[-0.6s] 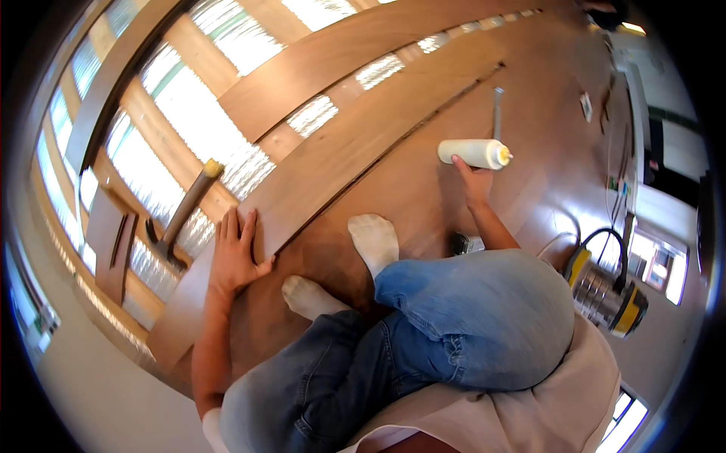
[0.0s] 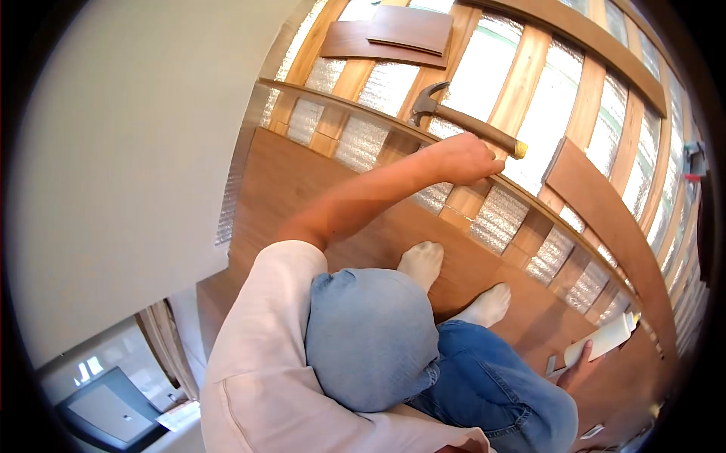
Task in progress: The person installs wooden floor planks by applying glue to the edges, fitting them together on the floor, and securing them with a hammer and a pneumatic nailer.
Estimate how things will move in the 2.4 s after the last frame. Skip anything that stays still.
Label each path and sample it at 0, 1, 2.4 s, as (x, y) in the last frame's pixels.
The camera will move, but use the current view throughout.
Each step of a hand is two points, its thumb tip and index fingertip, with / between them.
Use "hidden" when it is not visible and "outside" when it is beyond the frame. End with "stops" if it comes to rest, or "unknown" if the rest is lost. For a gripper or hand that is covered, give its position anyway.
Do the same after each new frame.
white glue bottle with yellow nozzle: (601, 340) (585, 122) (323, 57)
long wooden floor plank: (488, 173) (449, 137) (498, 161)
left hand: (491, 181)/(483, 167) (323, 91)/(323, 90) (291, 82)/(292, 77)
right hand: (592, 341)/(598, 337) (576, 135)/(584, 91) (296, 79)/(320, 53)

